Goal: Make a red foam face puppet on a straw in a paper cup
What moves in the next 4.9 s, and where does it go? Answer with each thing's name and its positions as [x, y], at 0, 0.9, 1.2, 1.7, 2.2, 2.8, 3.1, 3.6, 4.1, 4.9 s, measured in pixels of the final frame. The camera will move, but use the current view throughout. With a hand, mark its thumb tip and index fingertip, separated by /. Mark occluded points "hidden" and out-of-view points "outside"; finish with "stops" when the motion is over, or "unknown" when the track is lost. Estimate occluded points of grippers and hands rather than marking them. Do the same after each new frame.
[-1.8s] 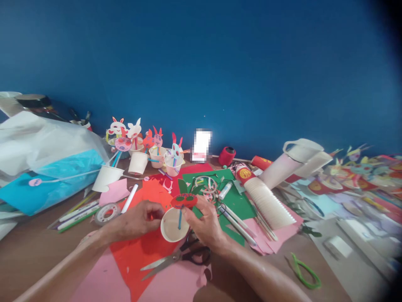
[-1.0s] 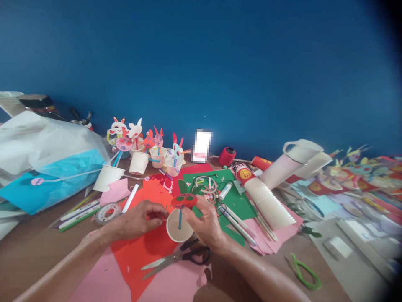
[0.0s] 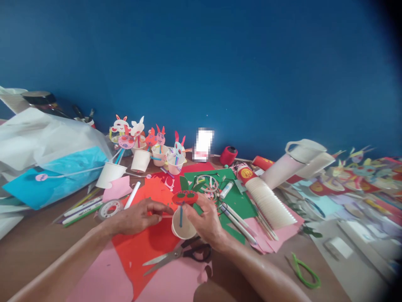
red foam face cutout: [185, 198] [184, 197] [184, 198] [184, 198] [184, 198] [185, 196] [186, 196] [184, 198] [183, 198] [173, 183]
left hand: [160, 216]/[171, 212] [168, 231]/[173, 193] [177, 235]/[183, 197] [178, 237]/[186, 206] [180, 234]/[187, 211] [182, 235]/[185, 209] [182, 234]/[182, 208] [181, 232]/[184, 204] [181, 229]/[184, 203] [177, 224]/[175, 201]
right hand: [185, 205]/[177, 199] [184, 205]/[178, 203] [184, 206]/[179, 205] [184, 206]/[179, 204] [184, 206]/[179, 205] [184, 205]/[180, 203] [184, 205]/[179, 201] [184, 205]/[182, 204] [184, 204]/[183, 206] [195, 193]/[191, 189]

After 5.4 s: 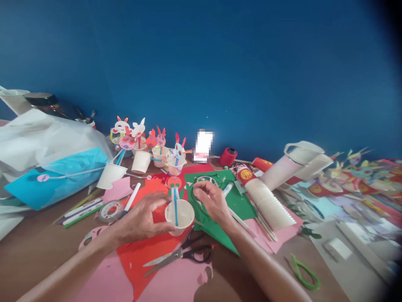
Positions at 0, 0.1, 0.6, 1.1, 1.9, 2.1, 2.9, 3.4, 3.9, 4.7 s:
white paper cup with blue straw: [180, 217] [179, 219] [177, 221] [176, 225] [176, 223] [173, 222] [167, 209] [162, 191] [157, 181] [152, 180]
red foam face cutout: [174, 184] [174, 184] [174, 184] [172, 184] [186, 188] [190, 188] [198, 179] [208, 169] [204, 167] [199, 181]
left hand: [174, 226]/[176, 203] [173, 229]/[174, 203] [164, 225]/[170, 203] [167, 215]/[171, 208] [172, 210]/[178, 205] [176, 203]/[180, 205] [175, 179]/[178, 183] [166, 170]/[169, 168] [154, 163]/[155, 160] [155, 165]/[151, 150]
right hand: [197, 190]/[193, 189] [197, 190]/[193, 190] [182, 191]/[180, 188] [176, 186]/[175, 181] [196, 182]/[192, 188] [198, 181]/[194, 185] [206, 176]/[206, 171] [218, 171]/[215, 169] [213, 176]/[209, 169] [207, 180]/[202, 180]

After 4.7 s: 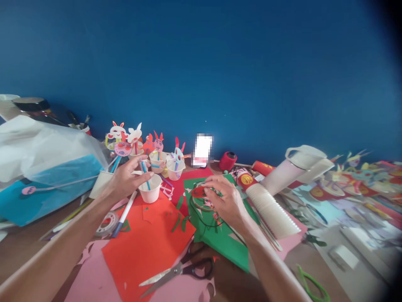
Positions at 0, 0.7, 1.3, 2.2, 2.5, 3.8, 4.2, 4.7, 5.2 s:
white paper cup with blue straw: [150, 189] [149, 190] [149, 216] [147, 235] stops
red foam face cutout: [200, 192] [198, 199] [201, 197] [191, 203] [174, 196] [167, 179] [167, 177] [168, 177] [167, 180]
left hand: [153, 173]/[149, 157] [151, 171]/[148, 156] [150, 185]/[158, 171] [153, 203]/[164, 199] [170, 188]/[174, 189] [165, 182]/[169, 179] [163, 176]/[164, 178] stops
right hand: [208, 189]/[202, 189] [204, 193]/[196, 190] [207, 191]/[199, 189] [196, 195]/[190, 192] [178, 192]/[174, 190] [181, 203]/[186, 200] [183, 204]/[188, 199] [184, 206]/[183, 203] [186, 192]/[185, 193]

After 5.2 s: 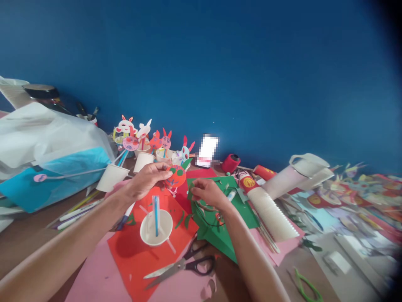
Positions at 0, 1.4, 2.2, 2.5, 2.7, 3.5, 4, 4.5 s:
red foam face cutout: [177, 177] [184, 202] [183, 204] [183, 201] [183, 193] [184, 192] stops
green leaf-shaped ear piece: [190, 195] [192, 181] [191, 183] [191, 183] [194, 183] [196, 178] [192, 178] [191, 178]
left hand: [174, 173]/[172, 174] [185, 197]/[181, 200] [185, 198]/[183, 201] [185, 197]/[183, 199] [184, 187]/[181, 187] [185, 184]/[185, 185] [184, 181]/[180, 183] [184, 182]/[179, 183]
right hand: [192, 190]/[191, 190] [191, 184]/[196, 188] [190, 186]/[195, 191] [191, 182]/[192, 186] [211, 167]/[199, 172] [188, 182]/[186, 182] [185, 184]/[187, 188] [186, 185]/[191, 192]

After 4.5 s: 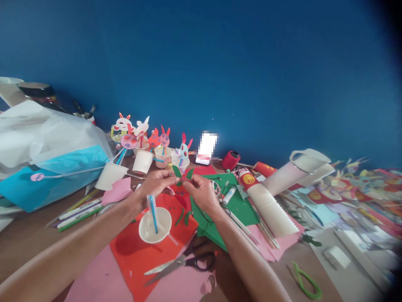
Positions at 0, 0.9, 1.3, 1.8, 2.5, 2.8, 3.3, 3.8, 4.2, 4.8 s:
right hand: [185, 183]/[190, 189] [185, 182]/[181, 182] [185, 182]/[182, 184] [186, 181]/[181, 181] [185, 179]/[184, 182] [185, 181]/[184, 183] [185, 179]/[184, 183] [186, 182]/[186, 183] [189, 178]/[189, 183] [185, 180]/[185, 182]

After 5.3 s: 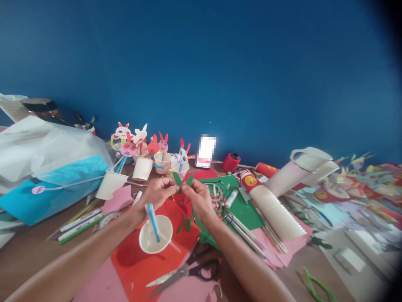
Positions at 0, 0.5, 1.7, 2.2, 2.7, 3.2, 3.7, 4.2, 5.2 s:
white paper cup with blue straw: [156, 234] [156, 234] [156, 234] [156, 234] [156, 234] [180, 222] [185, 219] [184, 224] [184, 235]
red foam face cutout: [180, 197] [181, 198] [181, 197] [188, 190] [149, 227] [179, 195] [185, 193] [183, 195] [194, 181]
green leaf-shaped ear piece: [190, 180] [191, 181] [190, 181] [199, 176] [160, 209] [190, 181] [195, 177] [193, 179] [208, 171]
left hand: [180, 188]/[176, 191] [182, 189]/[180, 192] [182, 188]/[178, 193] [174, 177]/[178, 178] [170, 175]/[172, 177] [178, 183]/[182, 184] [182, 187]/[188, 179] [181, 190]/[186, 185] [187, 197]/[189, 196]
right hand: [184, 186]/[183, 189] [185, 187]/[183, 188] [185, 186]/[182, 188] [190, 181]/[188, 182] [151, 221]/[148, 222] [181, 188]/[179, 188] [187, 184]/[184, 181] [184, 187]/[182, 185] [200, 174]/[198, 174]

